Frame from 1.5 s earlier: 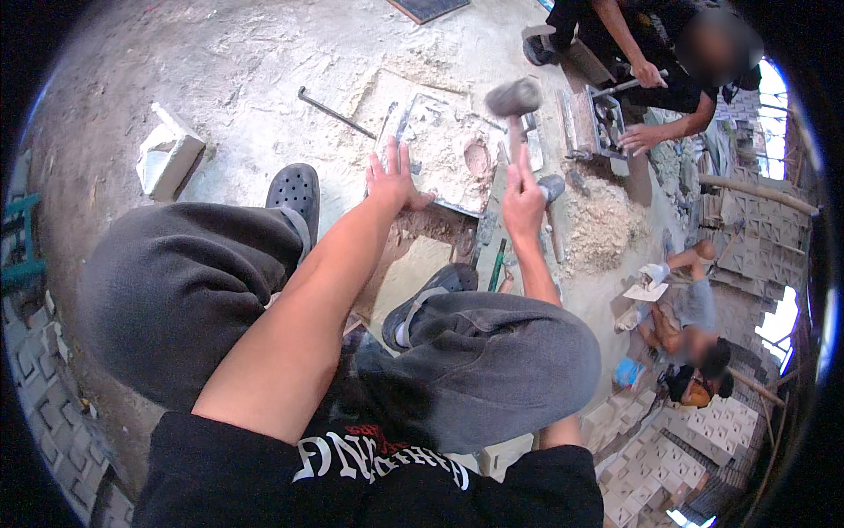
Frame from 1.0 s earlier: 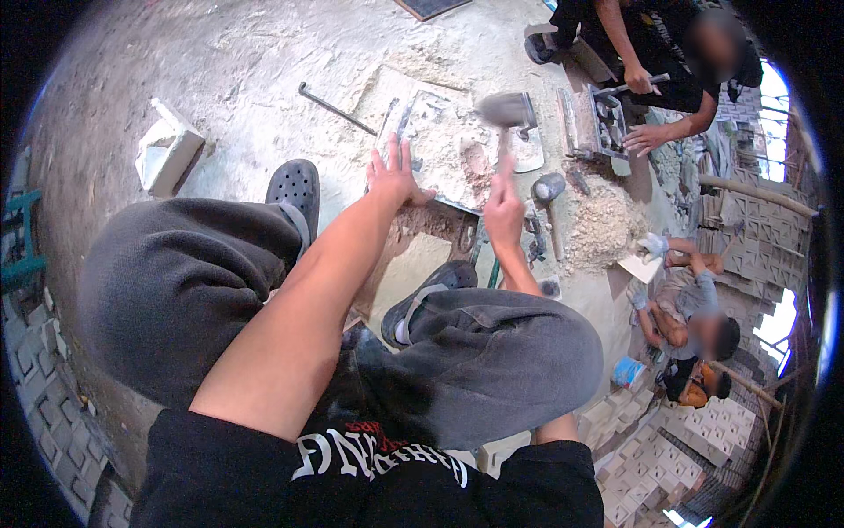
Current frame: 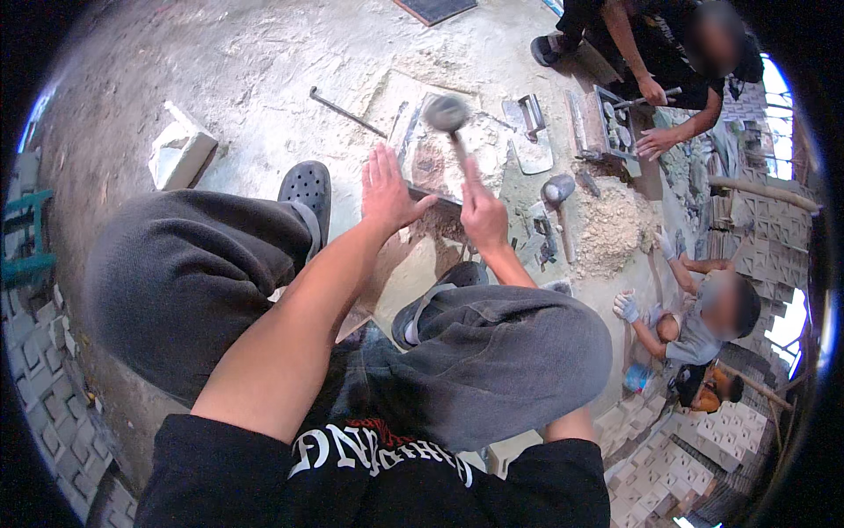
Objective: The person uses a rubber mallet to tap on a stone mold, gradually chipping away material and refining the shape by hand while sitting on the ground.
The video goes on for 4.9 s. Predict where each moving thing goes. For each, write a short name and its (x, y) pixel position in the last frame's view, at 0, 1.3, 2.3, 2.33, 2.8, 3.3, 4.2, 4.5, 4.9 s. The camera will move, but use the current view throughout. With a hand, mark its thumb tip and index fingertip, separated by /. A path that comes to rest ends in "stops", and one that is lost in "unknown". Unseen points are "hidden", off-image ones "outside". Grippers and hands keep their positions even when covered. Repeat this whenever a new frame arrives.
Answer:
rubber mallet with wooden handle: (451, 125) (445, 137) (496, 144) (494, 149) (442, 163) (526, 133) (479, 182) (499, 191) (508, 182)
left hand: (433, 198)/(386, 146) (378, 200)/(381, 173) (379, 198)/(386, 177) (378, 196)/(385, 175) (374, 193)/(382, 172) (376, 192)/(382, 167) (412, 229)/(433, 199) (414, 225)/(434, 192) (411, 226)/(430, 189)
right hand: (461, 186)/(466, 156) (455, 207)/(459, 175) (496, 212)/(511, 183) (490, 215)/(501, 186) (472, 218)/(473, 190) (505, 198)/(525, 171) (492, 246)/(505, 219) (502, 255)/(511, 231) (510, 248)/(522, 224)

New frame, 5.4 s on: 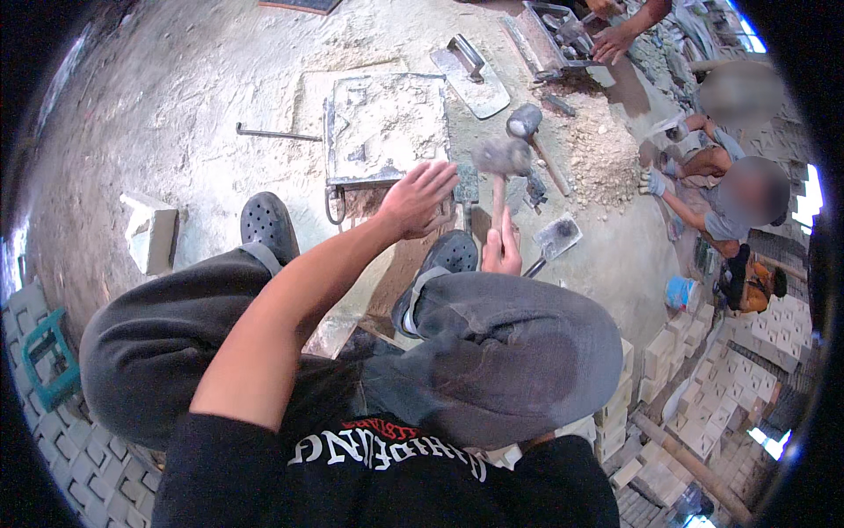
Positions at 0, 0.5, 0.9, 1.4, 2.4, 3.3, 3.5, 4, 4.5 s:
rubber mallet with wooden handle: (501, 170) (501, 239) (493, 164) (422, 77) (411, 100) (429, 109) (453, 108) (465, 97) (411, 93)
left hand: (443, 218)/(454, 176) (425, 143)/(427, 109) (383, 142)/(353, 102) (401, 148)/(356, 94) (406, 160)/(358, 109) (412, 154)/(364, 105) (435, 153)/(386, 105) (438, 152)/(390, 95) (394, 163)/(341, 116)
right hand: (491, 230)/(506, 208) (488, 282)/(498, 269) (492, 221)/(506, 198) (442, 140)/(449, 108) (447, 167)/(448, 131) (459, 173)/(463, 141) (468, 173)/(477, 142) (472, 165)/(485, 134) (445, 154)/(446, 119)

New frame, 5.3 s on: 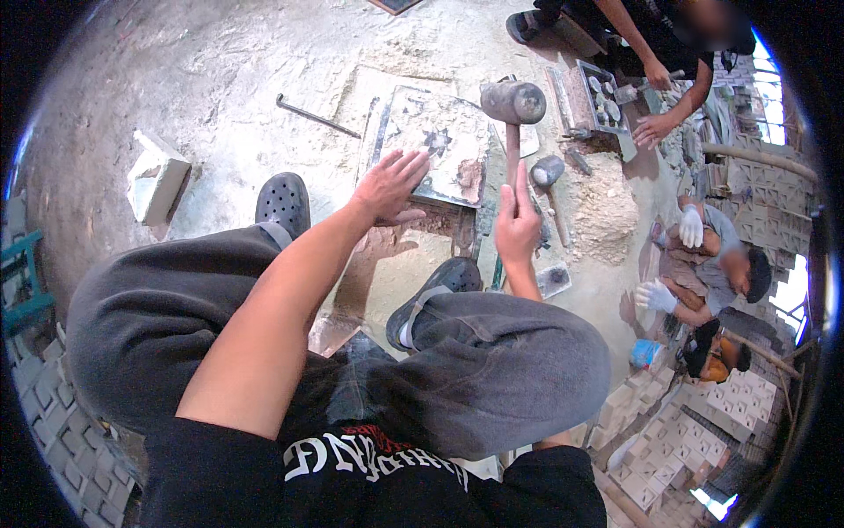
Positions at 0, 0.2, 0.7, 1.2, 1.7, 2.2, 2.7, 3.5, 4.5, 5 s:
rubber mallet with wooden handle: (513, 119) (468, 136) (483, 98) (466, 86) (464, 113) (461, 91) (429, 121) (452, 143) (457, 127) (425, 142)
left hand: (424, 217)/(424, 160) (413, 199)/(397, 138) (415, 210)/(389, 130) (408, 213)/(385, 130) (431, 208)/(380, 153) (391, 205)/(340, 152) (396, 210)/(345, 160) (396, 216)/(350, 164) (391, 216)/(382, 161) (397, 219)/(382, 162)
right hand: (500, 188)/(516, 162) (484, 194)/(494, 166) (486, 159)/(499, 129) (482, 158)/(491, 125) (479, 162)/(489, 133) (464, 172)/(474, 140) (458, 182)/(463, 151) (463, 217)/(468, 186) (469, 204)/(479, 173) (463, 206)/(467, 175)

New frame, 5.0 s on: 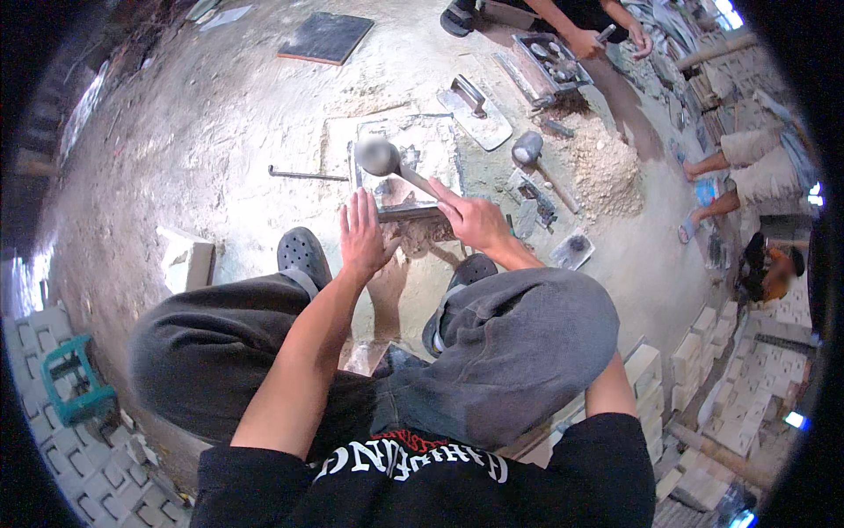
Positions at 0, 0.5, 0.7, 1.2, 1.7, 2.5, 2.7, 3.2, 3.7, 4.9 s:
rubber mallet with wooden handle: (389, 164) (458, 124) (429, 136) (473, 152) (470, 162) (477, 98) (473, 92) (455, 148) (459, 112) (394, 96)
left hand: (399, 241)/(368, 195) (409, 235)/(375, 185) (408, 233)/(376, 184) (427, 238)/(418, 185) (423, 235)/(411, 181) (423, 200)/(381, 156) (420, 199)/(375, 153) (424, 212)/(377, 159) (419, 225)/(384, 160) (411, 217)/(359, 159)
right hand: (444, 207)/(436, 178) (474, 196)/(478, 166) (474, 193)/(472, 165) (486, 211)/(492, 185) (495, 229)/(499, 202) (484, 159)/(492, 134) (490, 152)/(497, 127) (479, 191)/(486, 165) (482, 177)/(487, 147) (432, 143)/(434, 120)

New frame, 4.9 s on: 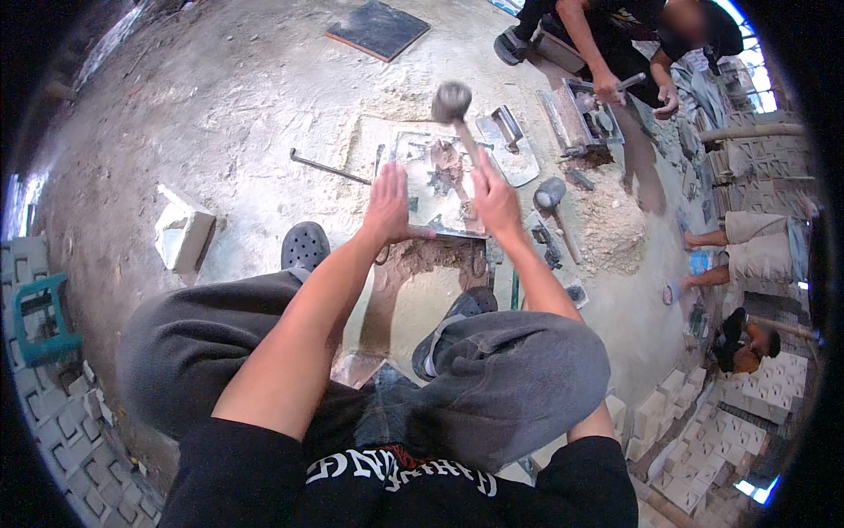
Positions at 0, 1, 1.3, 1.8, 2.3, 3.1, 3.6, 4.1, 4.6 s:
rubber mallet with wooden handle: (456, 116) (427, 105) (430, 123) (436, 134) (476, 123) (485, 130) (483, 146) (519, 147) (540, 128)
left hand: (438, 239)/(400, 166) (436, 237)/(385, 183) (434, 232)/(383, 179) (438, 234)/(386, 180) (435, 233)/(383, 179) (427, 234)/(374, 180) (434, 235)/(380, 181) (487, 193)/(453, 141) (479, 221)/(477, 171)
right hand: (481, 175)/(488, 152) (457, 174)/(462, 144) (457, 194)/(462, 166) (461, 199)/(465, 168) (493, 192)/(500, 167) (495, 207)/(505, 180) (509, 205)/(516, 182) (527, 206)/(533, 190) (534, 197)/(545, 180)

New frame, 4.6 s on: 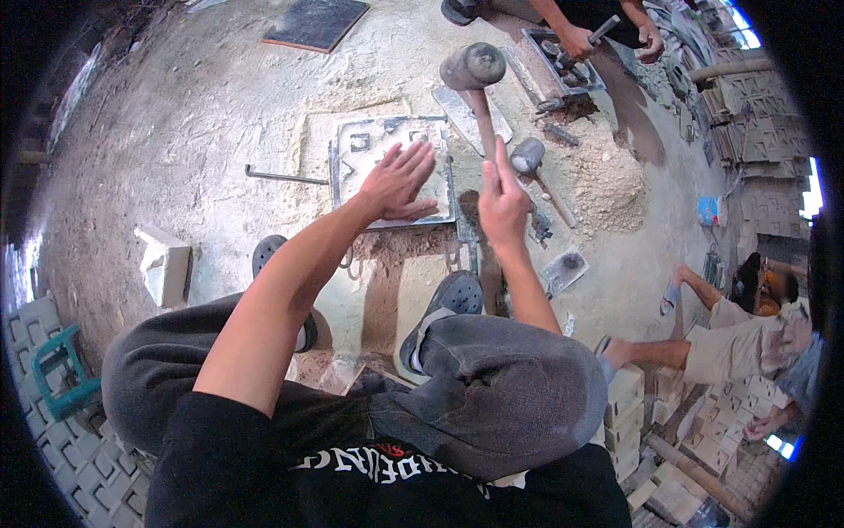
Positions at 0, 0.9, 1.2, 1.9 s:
rubber mallet with wooden handle: (476, 86) (451, 95) (454, 108) (466, 121)
left hand: (436, 202)/(426, 148) (394, 229)/(339, 172) (392, 231)/(339, 167) (391, 240)/(340, 170)
right hand: (484, 166)/(495, 143) (479, 180)/(486, 152) (476, 190)/(486, 159) (474, 204)/(482, 173)

